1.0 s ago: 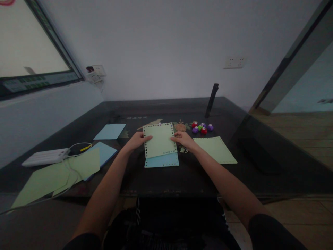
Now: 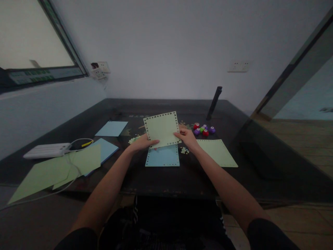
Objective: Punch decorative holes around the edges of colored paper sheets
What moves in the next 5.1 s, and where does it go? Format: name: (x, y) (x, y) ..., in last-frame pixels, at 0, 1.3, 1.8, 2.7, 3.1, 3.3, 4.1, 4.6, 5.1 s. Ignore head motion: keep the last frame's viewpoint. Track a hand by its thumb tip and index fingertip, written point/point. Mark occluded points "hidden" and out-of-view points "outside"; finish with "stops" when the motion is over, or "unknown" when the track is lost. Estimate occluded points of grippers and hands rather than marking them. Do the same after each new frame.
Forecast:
green paper sheet with punched edges: (162, 129) (145, 117) (168, 114) (176, 120) (177, 120) (178, 120) (181, 121) stops
small green craft punch: hidden (159, 130) (187, 136) stops
left hand: (157, 143)/(159, 137) (149, 129)/(149, 127) (174, 128)/(173, 126) (179, 135)/(180, 137) (180, 136)/(179, 136) (180, 136)/(180, 135) (181, 139)/(181, 140) stops
right hand: (174, 133)/(174, 134) (159, 133)/(159, 128) (185, 139)/(186, 132) (186, 140)/(187, 134) (186, 140)/(187, 136) (186, 140)/(188, 136) (186, 140)/(187, 137) stops

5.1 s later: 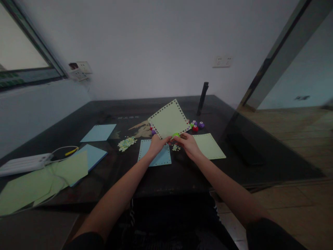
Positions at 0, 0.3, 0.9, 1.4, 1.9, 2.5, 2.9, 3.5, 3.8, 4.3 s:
right hand: (174, 137)/(175, 136) (174, 137)/(175, 136) (174, 137)/(176, 137) (174, 137)/(175, 137) (174, 138)/(175, 136) (175, 138)/(176, 136) (176, 138)/(176, 136) (175, 139)/(175, 137) (179, 134)/(176, 137) (179, 132)/(179, 139)

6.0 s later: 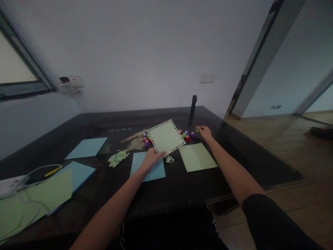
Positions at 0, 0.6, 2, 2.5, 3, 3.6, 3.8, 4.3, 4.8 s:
green paper sheet with punched edges: (166, 137) (168, 139) (184, 140) (201, 154) (199, 155) (199, 156) (199, 156) (198, 156) (194, 158)
left hand: (166, 152)/(165, 149) (168, 153)/(167, 151) (173, 150)/(167, 139) (189, 162)/(189, 160) (187, 164)/(188, 162) (187, 163)/(188, 162) (187, 164)/(188, 161) (187, 163)/(188, 161) (151, 152)/(154, 149)
right hand: (197, 127)/(197, 130) (191, 132)/(193, 133) (194, 135)/(194, 137) (207, 149)/(206, 147) (205, 150)/(206, 150) (205, 150)/(206, 149) (205, 150)/(205, 149) (206, 150)/(206, 146) (183, 147)/(181, 147)

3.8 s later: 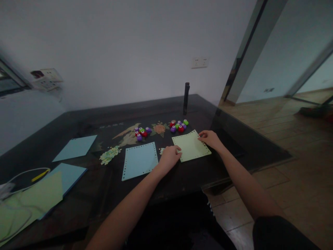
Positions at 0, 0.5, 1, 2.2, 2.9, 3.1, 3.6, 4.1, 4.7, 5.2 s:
blue paper sheet with punched edges: (140, 160) (140, 160) (140, 160) (140, 160) (137, 155) (136, 152) (139, 137) stops
left hand: (180, 154)/(181, 152) (180, 153)/(181, 151) (142, 146)/(146, 142) (134, 153)/(135, 146) (129, 145)/(127, 144) (127, 144)/(126, 142) (132, 146)/(133, 147) stops
right hand: (199, 139)/(199, 137) (200, 139)/(199, 135) (176, 138)/(174, 138) (151, 149)/(150, 142) (149, 147)/(149, 140) (148, 150)/(148, 149) (150, 139)/(150, 139) (149, 144)/(150, 145) (149, 146)/(149, 146) (151, 146)/(151, 145)

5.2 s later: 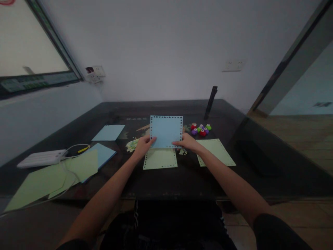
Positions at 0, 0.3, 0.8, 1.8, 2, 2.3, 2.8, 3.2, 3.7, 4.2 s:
blue paper sheet with punched edges: (166, 132) (184, 128) (194, 126) (194, 122) (194, 121) (195, 121) (194, 123) (192, 123) (191, 123) (189, 124)
small purple craft punch: (161, 134) (161, 134) (160, 131) (180, 140) (183, 142) (182, 139) stops
left hand: (156, 137)/(156, 142) (156, 137)/(157, 138) (164, 134)/(160, 132) (181, 138)/(181, 136) (182, 139)/(183, 138) (184, 141)/(182, 138) (184, 141)/(181, 138) (184, 140)/(182, 139) stops
right hand: (173, 144)/(173, 142) (186, 141)/(187, 141) (194, 139)/(195, 138) (192, 136)/(191, 137) (191, 137)/(192, 137) (191, 137)/(192, 137) (190, 137)/(192, 139) (190, 139)/(191, 140) (189, 139)/(190, 140) (188, 141)/(189, 140)

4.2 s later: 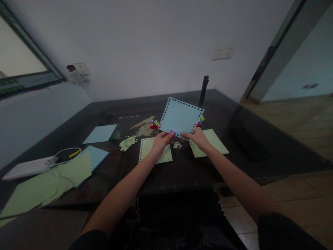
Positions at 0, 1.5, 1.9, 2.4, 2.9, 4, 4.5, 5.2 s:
blue paper sheet with punched edges: (181, 117) (181, 118) (181, 118) (181, 118) (181, 118) (181, 118) (182, 118) (187, 121)

